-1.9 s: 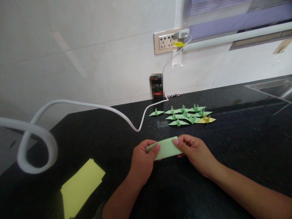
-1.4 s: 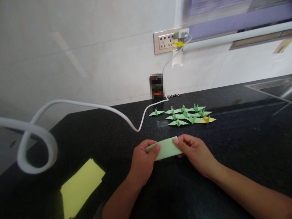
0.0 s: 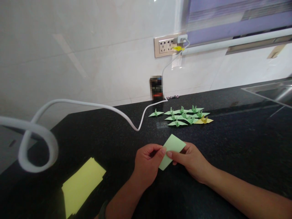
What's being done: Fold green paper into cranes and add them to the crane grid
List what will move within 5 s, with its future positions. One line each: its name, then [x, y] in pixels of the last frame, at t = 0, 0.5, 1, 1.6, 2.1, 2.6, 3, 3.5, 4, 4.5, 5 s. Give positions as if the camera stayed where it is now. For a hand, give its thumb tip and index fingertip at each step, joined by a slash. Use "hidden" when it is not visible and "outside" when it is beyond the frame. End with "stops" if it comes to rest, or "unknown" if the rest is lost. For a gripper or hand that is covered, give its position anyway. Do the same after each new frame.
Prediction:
green origami paper: [171, 150] [168, 147] [169, 157] [166, 156] [163, 155] [163, 157] [162, 159] [164, 151] [166, 151] [167, 154] [169, 154]
left hand: [165, 150]/[166, 152] [165, 149]/[165, 154] [166, 155]/[170, 153] [162, 151]/[163, 145] [154, 144]/[155, 147] [154, 141]/[157, 144] [155, 140]/[156, 144] [158, 143]/[166, 146] [164, 148]/[166, 151] [166, 150]/[167, 150] [168, 152]/[168, 150]
right hand: [168, 153]/[166, 153] [175, 141]/[175, 146] [173, 155]/[169, 156] [174, 152]/[172, 154] [177, 143]/[175, 143] [169, 154]/[171, 162] [174, 164]/[166, 161] [171, 148]/[176, 156] [172, 147]/[172, 150] [173, 149]/[166, 148] [173, 147]/[169, 150]

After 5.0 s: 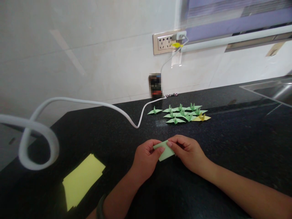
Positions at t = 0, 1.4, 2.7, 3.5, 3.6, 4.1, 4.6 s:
green origami paper: [165, 150] [167, 153] [162, 148] [168, 154] [163, 148] [168, 149] [171, 155]
left hand: [164, 148]/[165, 146] [164, 148]/[162, 158] [158, 145]/[159, 151] [162, 147]/[163, 153] [160, 146]/[161, 150] [159, 142]/[163, 146] [165, 148]/[167, 143]
right hand: [170, 144]/[166, 146] [169, 145]/[166, 151] [168, 143]/[167, 147] [168, 144]/[177, 153] [167, 145]/[172, 152] [170, 140]/[169, 149] [169, 144]/[170, 154]

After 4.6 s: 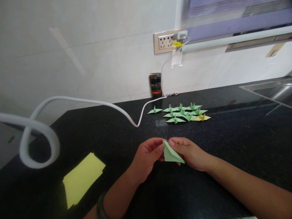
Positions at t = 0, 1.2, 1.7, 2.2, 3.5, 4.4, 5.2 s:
green origami paper: [171, 154] [161, 158] [162, 162] [162, 154] [162, 154] [165, 156] [165, 145]
left hand: [165, 147]/[167, 143] [161, 148]/[163, 144] [163, 149]/[164, 148] [160, 144]/[160, 143] [164, 146]/[163, 149] [163, 147]/[163, 151] [162, 144]/[156, 131]
right hand: [169, 143]/[170, 153] [174, 151]/[162, 151] [174, 153]/[163, 154] [167, 146]/[168, 150] [166, 147]/[171, 151] [170, 140]/[171, 145] [173, 138]/[169, 131]

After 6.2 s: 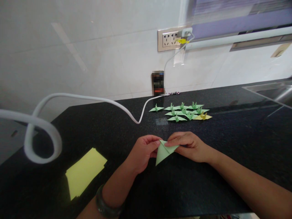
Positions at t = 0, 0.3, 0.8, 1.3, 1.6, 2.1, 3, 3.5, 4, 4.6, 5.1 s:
green origami paper: [164, 151] [164, 150] [162, 152] [163, 153] [161, 150] [163, 151] [164, 151] [162, 147] [159, 140] [164, 146] [164, 145]
left hand: [162, 142]/[164, 142] [162, 141]/[163, 142] [161, 140]/[162, 143] [163, 141]/[161, 143] [162, 140]/[161, 142] [164, 141]/[163, 144] [165, 144]/[165, 147] [161, 141]/[162, 143] [156, 135]/[156, 138] [159, 136]/[159, 143] [158, 136]/[160, 142]
right hand: [174, 149]/[164, 146] [174, 147]/[163, 142] [176, 150]/[164, 150] [175, 154]/[164, 151] [167, 147]/[168, 148] [168, 148]/[171, 151] [169, 150]/[172, 152] [171, 143]/[172, 150] [175, 131]/[173, 138] [169, 149]/[167, 148] [169, 150]/[168, 148]

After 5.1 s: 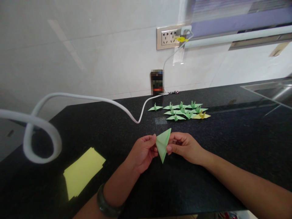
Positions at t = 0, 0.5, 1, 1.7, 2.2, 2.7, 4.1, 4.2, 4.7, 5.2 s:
green origami paper: [162, 144] [162, 143] [170, 142] [172, 149] [166, 137] [171, 140] [166, 144] [166, 144] [164, 148] [163, 147]
left hand: [157, 135]/[158, 142] [157, 135]/[159, 142] [160, 138]/[162, 140] [165, 141]/[167, 150] [163, 139]/[162, 142] [169, 145]/[167, 149] [161, 139]/[164, 138] [161, 138]/[165, 136] [160, 138]/[163, 139] [160, 138]/[164, 139]
right hand: [167, 149]/[166, 147] [166, 156]/[164, 149] [167, 146]/[166, 143] [170, 146]/[167, 142] [167, 140]/[168, 133] [168, 139]/[170, 142] [168, 140]/[166, 139] [169, 139]/[166, 138] [172, 148]/[162, 142] [172, 149]/[161, 146]

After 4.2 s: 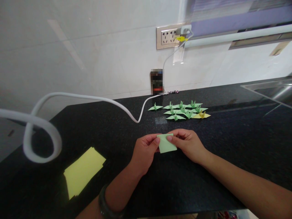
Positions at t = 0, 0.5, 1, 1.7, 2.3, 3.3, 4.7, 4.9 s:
green origami paper: [166, 144] [164, 147] [163, 147] [162, 148] [162, 145] [164, 140] [164, 136] [164, 137]
left hand: [161, 138]/[165, 135] [159, 138]/[163, 138] [159, 137]/[164, 138] [162, 139]/[163, 138] [159, 136]/[162, 141] [160, 137]/[161, 141] [165, 142]/[168, 145] [165, 141]/[167, 145]
right hand: [169, 139]/[166, 138] [172, 147]/[162, 141] [171, 148]/[161, 146] [165, 146]/[169, 150] [167, 142]/[167, 147] [170, 146]/[163, 144] [169, 140]/[167, 139] [167, 140]/[167, 130]

